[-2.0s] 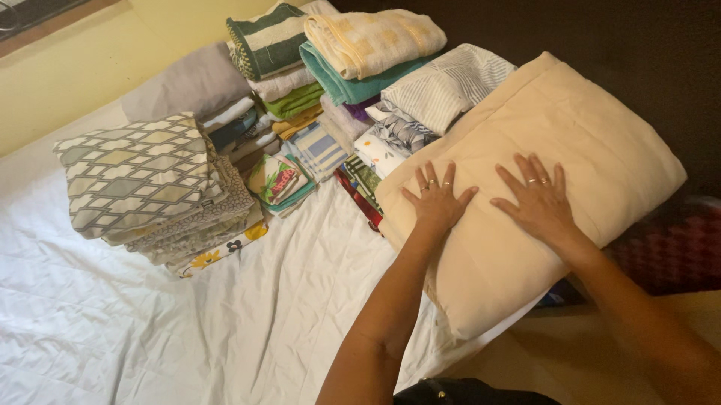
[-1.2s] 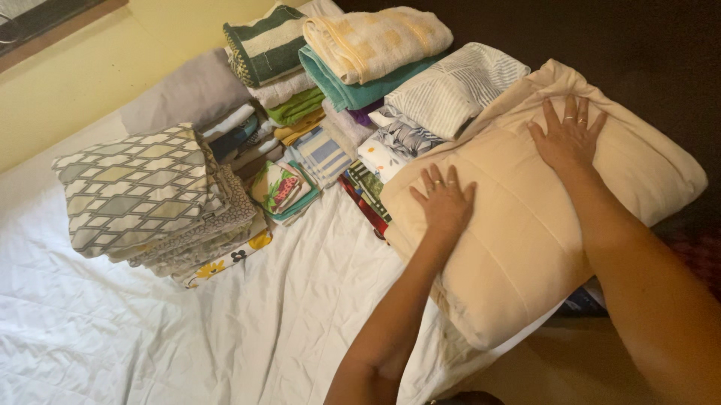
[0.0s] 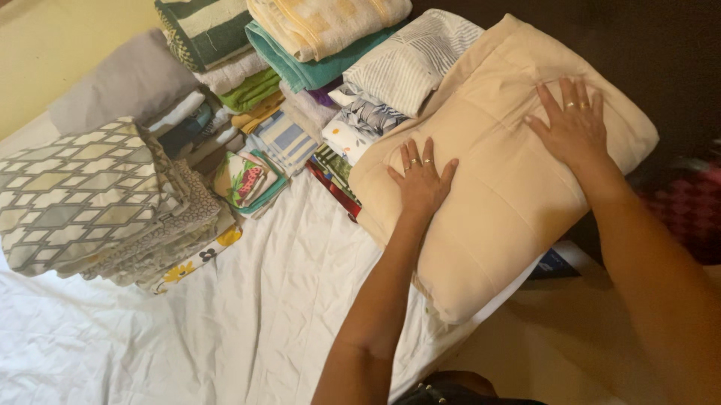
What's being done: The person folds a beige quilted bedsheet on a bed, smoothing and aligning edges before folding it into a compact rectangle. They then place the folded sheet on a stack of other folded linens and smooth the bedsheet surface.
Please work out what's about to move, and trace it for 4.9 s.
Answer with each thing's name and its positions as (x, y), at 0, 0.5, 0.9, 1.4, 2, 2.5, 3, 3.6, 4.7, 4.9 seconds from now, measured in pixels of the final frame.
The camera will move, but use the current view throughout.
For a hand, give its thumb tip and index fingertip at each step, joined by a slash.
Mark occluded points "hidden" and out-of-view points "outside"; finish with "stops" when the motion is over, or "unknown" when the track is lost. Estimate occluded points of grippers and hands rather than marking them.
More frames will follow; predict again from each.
folded beige quilt: (504, 166) (512, 161) (524, 162) (528, 165) (529, 166) (520, 164) (506, 161) (509, 166) (504, 158) (503, 157)
grey and white striped folded sheet: (411, 60) (411, 60) (411, 60) (411, 60) (411, 60) (411, 60) (411, 60) (411, 60) (389, 74) (399, 63)
left hand: (456, 163)/(427, 140) (456, 185)/(426, 163) (440, 178)/(410, 160) (433, 165)/(401, 155) (485, 182)/(455, 157) (457, 169)/(433, 150) (513, 230)/(474, 193) (433, 188)/(402, 172) (388, 103)/(370, 115) (390, 81)/(375, 110)
right hand: (527, 117)/(542, 82) (456, 161)/(461, 125) (497, 128)/(497, 97) (509, 85)/(515, 63) (522, 196)/(520, 161) (526, 163)/(528, 132) (496, 104)/(504, 80) (492, 216)/(489, 182) (480, 95)/(488, 76) (477, 94)/(485, 76)

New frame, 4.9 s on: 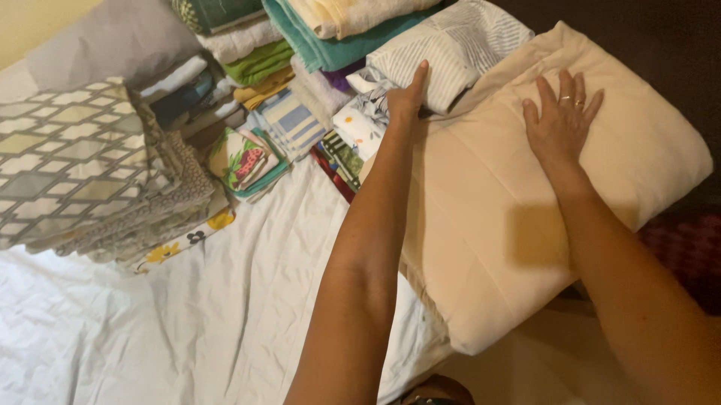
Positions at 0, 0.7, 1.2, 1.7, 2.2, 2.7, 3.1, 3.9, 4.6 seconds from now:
folded beige quilt: (539, 182) (546, 186) (544, 186) (533, 188) (540, 203) (537, 189) (542, 201) (521, 180) (553, 190)
grey and white striped folded sheet: (446, 52) (442, 51) (441, 50) (442, 66) stops
left hand: (426, 66)/(401, 95) (402, 72)/(378, 67) (448, 96)/(435, 60) (480, 200)/(469, 168) (443, 214)/(435, 186) (425, 212)/(411, 184) (444, 204)/(417, 177) (423, 192)/(392, 173) (513, 242)/(485, 202)
right hand: (527, 104)/(541, 84) (527, 104)/(542, 86) (526, 104)/(540, 85) (521, 115)/(533, 89) (487, 218)/(487, 185) (496, 152)/(506, 123) (496, 266)/(491, 228) (530, 125)/(548, 97) (545, 243)/(550, 205)

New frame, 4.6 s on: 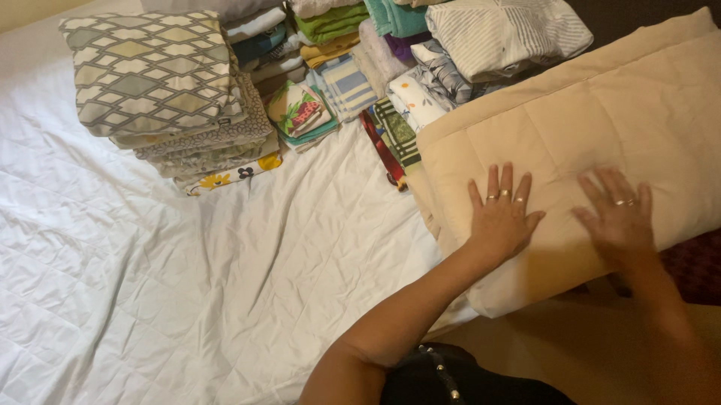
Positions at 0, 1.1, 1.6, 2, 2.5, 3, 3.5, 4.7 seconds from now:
folded beige quilt: (586, 163) (579, 177) (570, 186) (564, 192) (581, 185) (568, 180) (575, 180) (566, 179)
left hand: (538, 208)/(520, 169) (489, 167)/(478, 140) (490, 160)/(465, 137) (481, 159)/(457, 139) (473, 158)/(451, 141) (570, 214)/(543, 171) (567, 196)/(543, 155) (488, 164)/(478, 138)
right hand: (569, 212)/(579, 179) (491, 192)/(486, 161) (575, 108)/(584, 83) (574, 88)/(592, 64) (547, 243)/(550, 206) (573, 127)/(585, 104) (596, 186)/(603, 158) (524, 179)/(519, 150)

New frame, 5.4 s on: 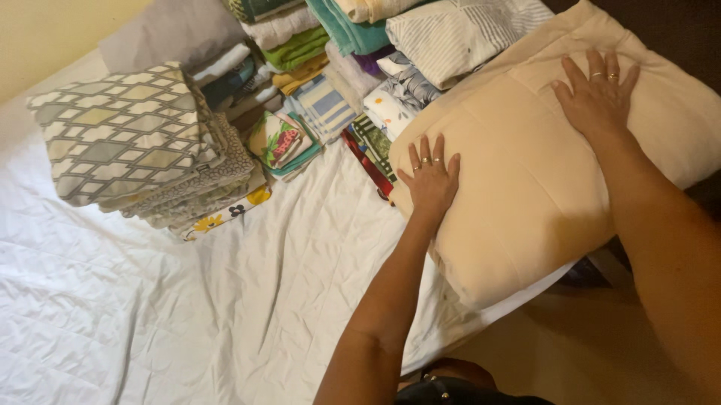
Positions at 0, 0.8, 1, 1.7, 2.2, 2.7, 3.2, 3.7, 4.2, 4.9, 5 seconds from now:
folded beige quilt: (552, 155) (572, 143) (484, 204) stops
white quilted mattress cover: (189, 292) (189, 292) (189, 292) (189, 292) (189, 292) (189, 292) (212, 301) (236, 282) (231, 286) (250, 276) (246, 274)
left hand: (458, 158)/(438, 135) (441, 184)/(417, 153) (424, 187)/(395, 153) (217, 275)/(148, 246) (94, 332)/(28, 318) (185, 308)/(160, 298) (255, 291)/(240, 281) (219, 277)/(214, 280) (244, 265)/(238, 253) (254, 250)/(249, 237) (254, 249)/(250, 236)
right hand: (556, 83)/(567, 59) (553, 142)/(577, 111) (523, 148)/(548, 115) (214, 287)/(207, 231) (73, 357)/(55, 306) (217, 275)/(211, 251) (305, 273)/(301, 251) (321, 277)/(314, 263) (362, 290)/(359, 269) (394, 268)/(404, 250) (396, 273)/(406, 256)

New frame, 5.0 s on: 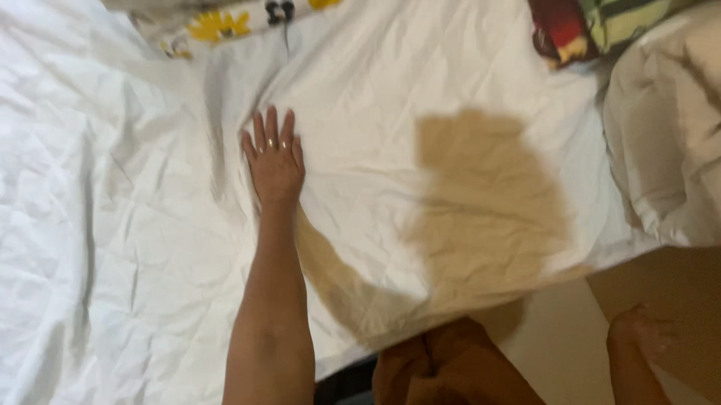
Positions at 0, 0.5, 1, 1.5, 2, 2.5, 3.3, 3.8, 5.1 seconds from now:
white quilted mattress cover: (248, 169) (248, 167) (235, 162) (234, 158) (253, 173) (252, 185) (245, 188) (239, 202) (201, 225)
left hand: (296, 138)/(289, 112) (292, 137)/(283, 110) (279, 137)/(268, 108) (275, 135)/(263, 107) (166, 127)/(122, 107) (88, 113)/(81, 108) (150, 200)/(133, 175) (144, 204)/(125, 180) (12, 229)/outside
right hand: (525, 218)/(554, 198) (459, 56)/(489, 24) (383, 95)/(375, 57) (312, 111)/(318, 72) (321, 126)/(315, 98) (336, 125)/(337, 99) (339, 118)/(347, 90) (195, 218)/(198, 187) (47, 338)/(37, 300)

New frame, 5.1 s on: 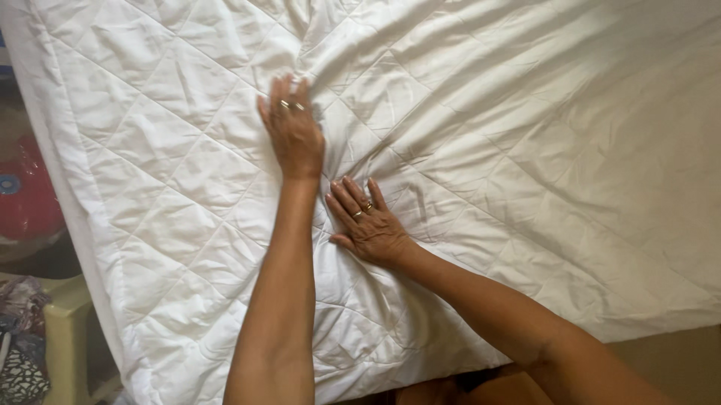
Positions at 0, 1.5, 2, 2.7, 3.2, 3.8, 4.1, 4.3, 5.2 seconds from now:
white quilted mattress cover: (434, 158) (402, 168) (354, 174) (352, 168) (379, 178) (398, 185) (410, 184) (414, 183) (438, 136)
left hand: (313, 108)/(308, 82) (274, 121)/(263, 93) (123, 105)/(88, 98) (92, 95)/(69, 89) (123, 210)/(108, 216) (173, 289)/(133, 284) (181, 353)/(164, 359) (161, 363)/(149, 370) (423, 337)/(423, 334)
right hand: (331, 238)/(330, 193) (280, 245)/(297, 202) (223, 257)/(227, 231) (153, 239)/(158, 232) (256, 275)/(268, 267) (318, 323)/(324, 315) (385, 348)/(388, 332) (367, 353)/(371, 346) (621, 288)/(617, 306)

